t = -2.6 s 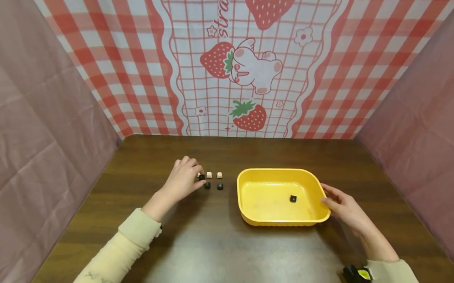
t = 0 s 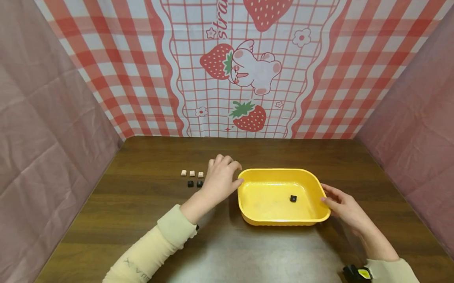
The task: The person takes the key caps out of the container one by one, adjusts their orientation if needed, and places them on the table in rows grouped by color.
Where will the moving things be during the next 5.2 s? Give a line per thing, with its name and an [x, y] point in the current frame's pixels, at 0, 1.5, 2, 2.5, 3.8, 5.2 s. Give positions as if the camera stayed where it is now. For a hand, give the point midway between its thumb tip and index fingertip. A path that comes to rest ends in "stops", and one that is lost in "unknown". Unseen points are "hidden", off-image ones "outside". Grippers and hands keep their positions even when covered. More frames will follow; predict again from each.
black key cap: [293, 198] [293, 198] [294, 200] [294, 204] [275, 185] [201, 170]
left hand: [247, 175] [298, 196] [296, 200] [295, 204] [277, 185] [204, 171]

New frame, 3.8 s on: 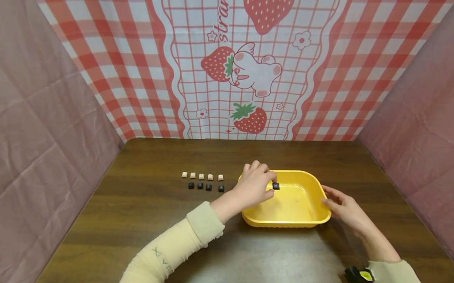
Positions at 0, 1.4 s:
black key cap: [276, 186] [202, 172]
left hand: [278, 187] [205, 173]

